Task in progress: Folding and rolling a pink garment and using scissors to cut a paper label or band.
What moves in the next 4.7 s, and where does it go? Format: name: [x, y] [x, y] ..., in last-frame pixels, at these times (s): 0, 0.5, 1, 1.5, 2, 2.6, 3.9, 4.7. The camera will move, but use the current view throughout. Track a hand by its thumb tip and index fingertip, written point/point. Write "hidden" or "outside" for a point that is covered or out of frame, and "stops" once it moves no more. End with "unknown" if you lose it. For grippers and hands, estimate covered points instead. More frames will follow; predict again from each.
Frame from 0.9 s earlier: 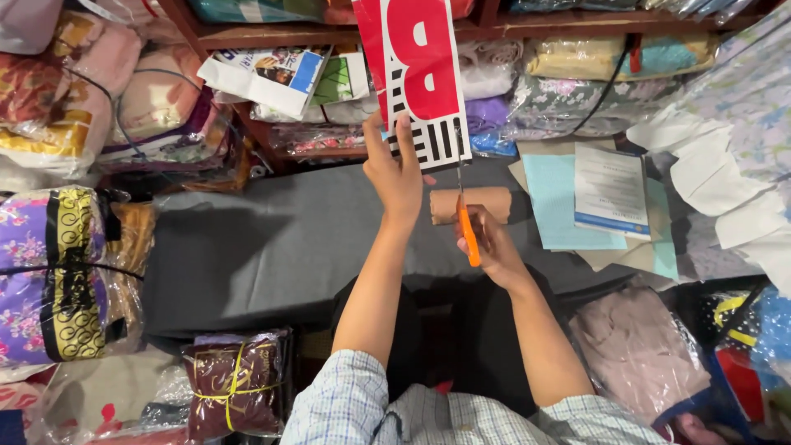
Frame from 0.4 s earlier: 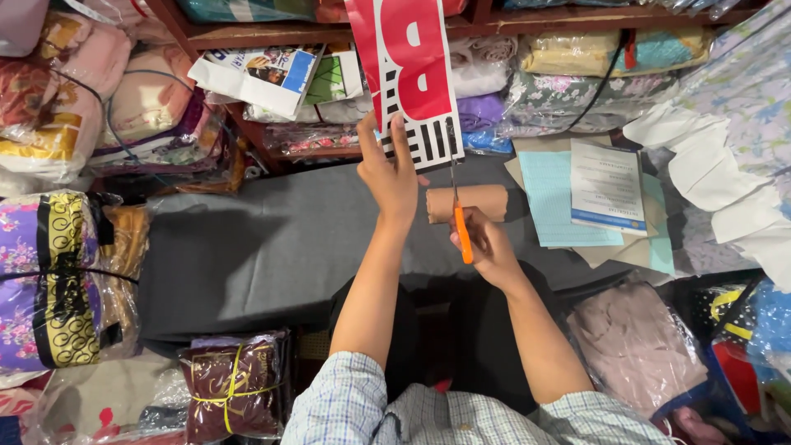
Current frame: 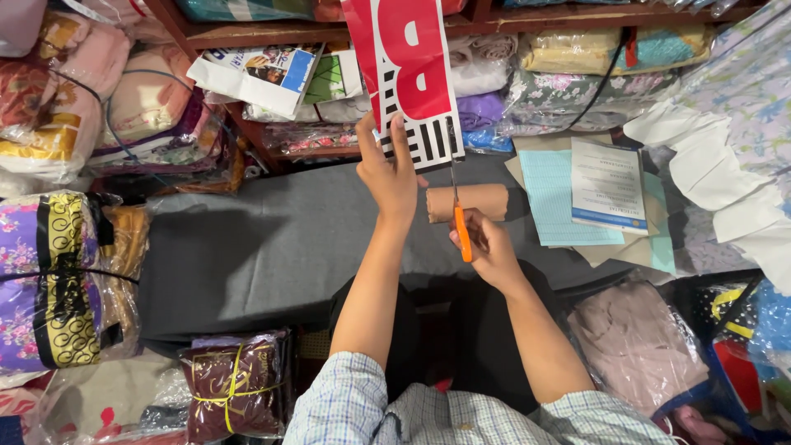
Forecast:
red, white and black printed paper: [409, 74] [426, 77] [423, 77] [387, 95] [395, 103] [413, 110] [422, 127] [419, 149]
left hand: [396, 120]/[387, 108] [412, 129]/[401, 114] [413, 132]/[405, 118] [385, 114]/[386, 107] [401, 122]/[398, 129] [423, 126]/[410, 154] [424, 127]/[417, 141] [428, 138]/[418, 134]

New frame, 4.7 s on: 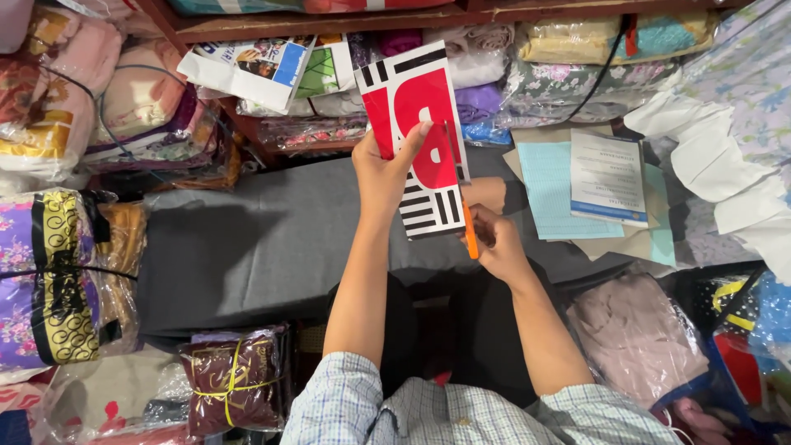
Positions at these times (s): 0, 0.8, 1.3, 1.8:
red, white and black printed paper: [417, 140] [440, 150] [447, 154] [456, 159]
orange-handled scissors: [463, 197] [473, 193] [479, 193] [484, 183]
left hand: [425, 128]/[415, 125] [448, 140]/[438, 138] [456, 144]/[446, 143] [468, 149]/[458, 151]

